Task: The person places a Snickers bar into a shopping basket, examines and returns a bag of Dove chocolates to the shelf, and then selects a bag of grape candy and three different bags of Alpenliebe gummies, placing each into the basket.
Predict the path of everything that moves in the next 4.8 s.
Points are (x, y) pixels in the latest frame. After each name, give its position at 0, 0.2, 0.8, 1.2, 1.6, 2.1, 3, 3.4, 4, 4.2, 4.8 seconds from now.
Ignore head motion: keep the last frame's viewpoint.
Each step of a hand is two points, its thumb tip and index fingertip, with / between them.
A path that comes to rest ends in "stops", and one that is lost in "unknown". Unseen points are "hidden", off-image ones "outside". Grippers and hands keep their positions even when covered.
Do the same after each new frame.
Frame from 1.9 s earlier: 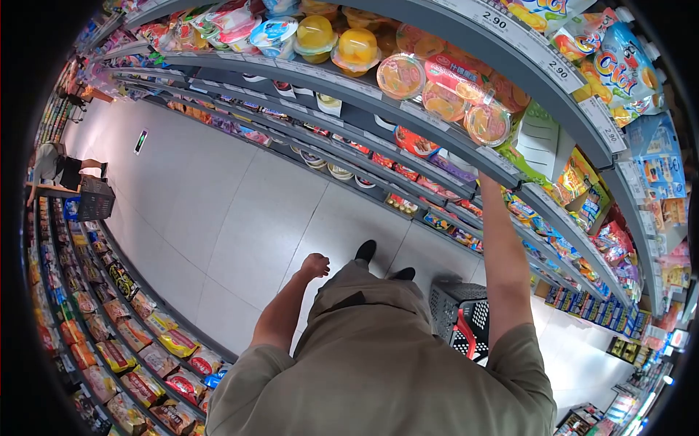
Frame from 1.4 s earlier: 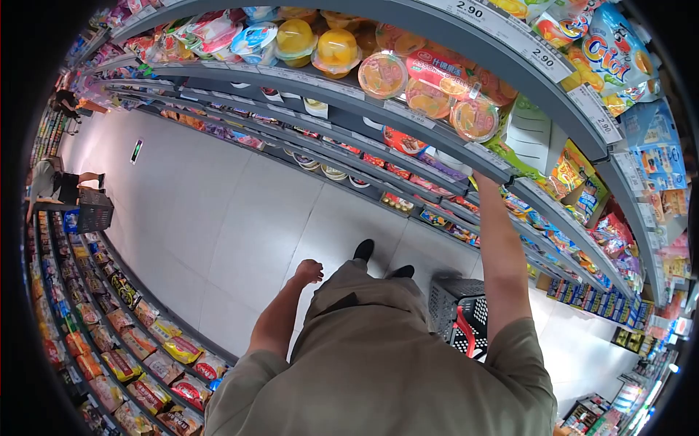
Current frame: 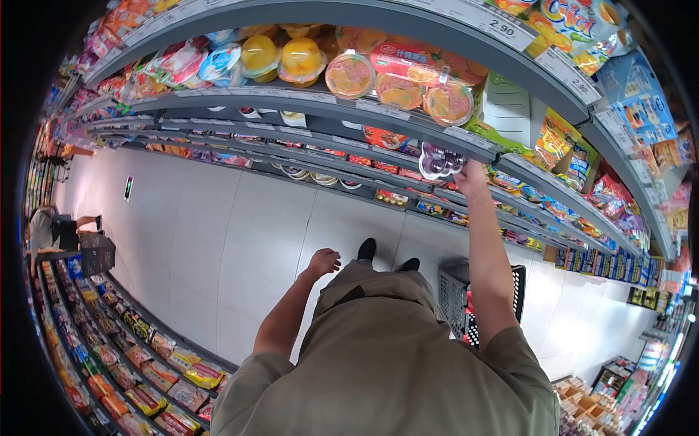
purple grape candy bag: (440, 161) (445, 185) (438, 233) (432, 228) (445, 246) (487, 298) (469, 304) (454, 297) stops
left hand: (339, 254)/(340, 258) (369, 231)/(373, 239) (431, 248)/(432, 237) (427, 245)/(429, 234) (440, 260)/(440, 251) (466, 277)/(458, 284) (385, 319)/(380, 325) (385, 321)/(380, 327) (395, 316)/(389, 322) (387, 315)/(381, 321) (401, 315)/(395, 321)
right hand: (463, 147)/(460, 146) (462, 182)/(459, 178) (456, 242)/(456, 231) (455, 237)/(447, 235) (474, 250)/(462, 255) (508, 313)/(501, 314) (469, 309)/(467, 312) (445, 301)/(450, 299) (451, 308)/(451, 309) (444, 308)/(444, 310) (467, 311)/(465, 315)

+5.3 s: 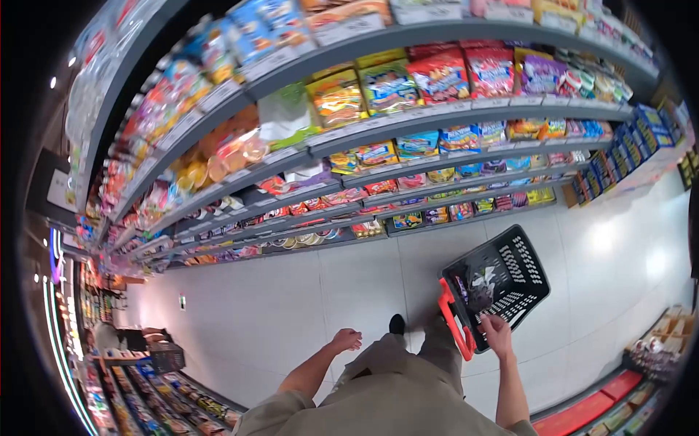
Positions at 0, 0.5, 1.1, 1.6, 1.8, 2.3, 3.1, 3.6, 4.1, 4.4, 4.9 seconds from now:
black shopping basket with red handle: (494, 286) (493, 286) (515, 282) (535, 280) (541, 279) (548, 274) (551, 267) (566, 262) (562, 257) (552, 254) (548, 252)
left hand: (360, 333)/(361, 338) (333, 354)/(335, 358) (342, 350)/(344, 353) (384, 332)/(384, 336) (385, 334)/(385, 338) (379, 330)/(380, 336) (382, 301)/(384, 306) (404, 305)/(406, 310) (394, 291)/(396, 296) (380, 284)/(381, 289) (354, 211)/(355, 212)
right hand: (485, 317)/(482, 321) (441, 328)/(452, 330) (480, 320)/(495, 327) (520, 313)/(527, 321) (531, 309)/(538, 318) (546, 301)/(553, 309) (562, 307)/(570, 314) (581, 302)/(585, 307) (575, 297)/(584, 296) (567, 274)/(579, 274) (569, 275)/(575, 274)

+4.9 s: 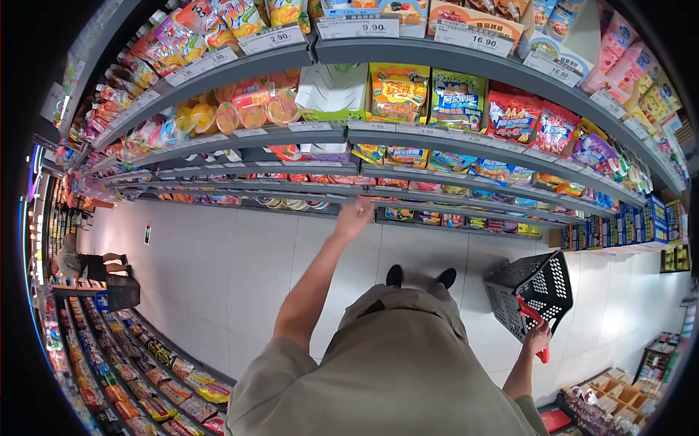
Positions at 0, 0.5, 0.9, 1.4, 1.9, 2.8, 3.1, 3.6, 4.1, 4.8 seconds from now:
yellow Alpenliebe gummy bag: (369, 154) (369, 154) (369, 154) (381, 154) (429, 206) (432, 226) (432, 225) (429, 235) stops
left hand: (371, 208)/(370, 207) (402, 161)/(402, 149) (400, 161)/(401, 151) (401, 156)/(398, 154) (411, 184)/(408, 196) (421, 214)/(422, 225) (419, 211)/(421, 223) (417, 222)/(418, 230) (426, 237)/(428, 235) (409, 225)/(417, 231)
right hand: (542, 321)/(547, 322) (542, 321)/(547, 322) (543, 320)/(547, 322) (543, 320)/(547, 322) (531, 282)/(533, 279) (450, 243)/(442, 242) (448, 242)/(440, 242) (443, 240)/(435, 243) (450, 240)/(440, 242) (454, 235)/(440, 238)

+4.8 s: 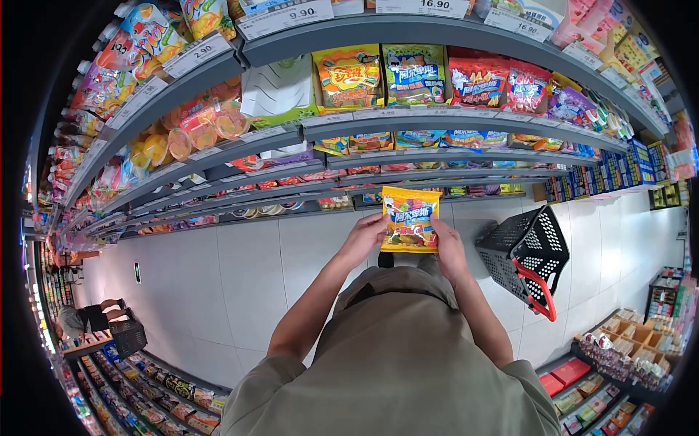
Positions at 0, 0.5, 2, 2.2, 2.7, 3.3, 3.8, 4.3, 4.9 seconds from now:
yellow Alpenliebe gummy bag: (410, 220) (412, 221) (465, 261) (478, 266) (482, 267) (446, 258) (428, 259) (440, 250) (586, 242)
left hand: (387, 216)/(397, 219) (389, 215)/(399, 219) (456, 263)/(459, 259) (473, 271)/(472, 266) (478, 273)/(476, 268) (439, 263)/(440, 258) (418, 265)/(420, 260) (423, 271)/(424, 254) (445, 273)/(442, 272)
right hand: (436, 217)/(422, 222) (438, 218)/(423, 223) (486, 252)/(472, 256) unknown

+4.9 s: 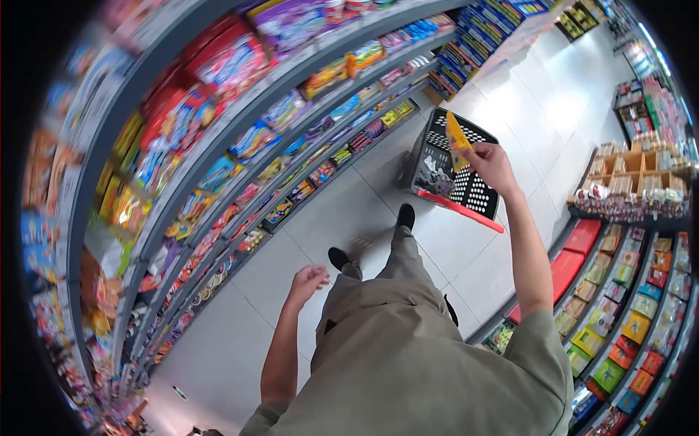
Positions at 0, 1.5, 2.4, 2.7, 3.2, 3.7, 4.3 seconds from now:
yellow Alpenliebe gummy bag: (457, 142) (445, 165) (433, 172) (432, 175) (425, 174) hidden hidden
left hand: (323, 272)/(324, 270) (354, 281)/(356, 285) (361, 301)/(364, 307) (362, 300)/(365, 305) (365, 293)/(368, 297) (342, 287)/(345, 290) (318, 305)/(321, 306)
right hand: (463, 151)/(462, 156) (460, 179)/(461, 181) (438, 177)/(435, 173) (438, 175)/(439, 175) (421, 183)/(423, 184) (451, 182)/(460, 194) (441, 213)/(461, 214)

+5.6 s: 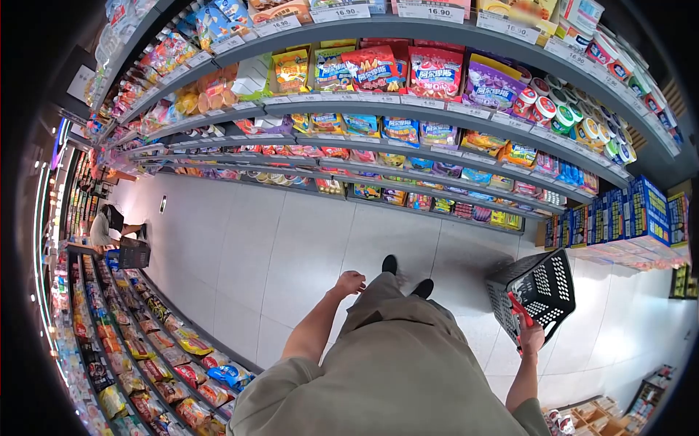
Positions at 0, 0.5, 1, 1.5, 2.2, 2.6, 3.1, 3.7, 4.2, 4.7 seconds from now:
blue Alpenliebe gummy bag: (401, 130) (401, 130) (401, 130) (400, 135) (426, 195) (433, 194) (418, 180) (434, 224) (530, 275) (541, 286)
left hand: (364, 277)/(365, 280) (381, 231)/(381, 234) (346, 260)/(346, 263) (346, 246)/(348, 250) (406, 201)/(413, 194) (407, 184)/(419, 195) (413, 189)/(419, 221) (432, 212)/(434, 226) (488, 242)/(482, 248) (402, 278)/(395, 286)
right hand: (522, 315)/(528, 328) (530, 295)/(539, 300) (419, 151)/(431, 147) (408, 134)/(409, 142) (435, 206)/(433, 217) (445, 204)/(438, 215) (434, 175)/(441, 168) (472, 206)/(473, 197) (546, 278)/(538, 282) (545, 289)/(542, 293)

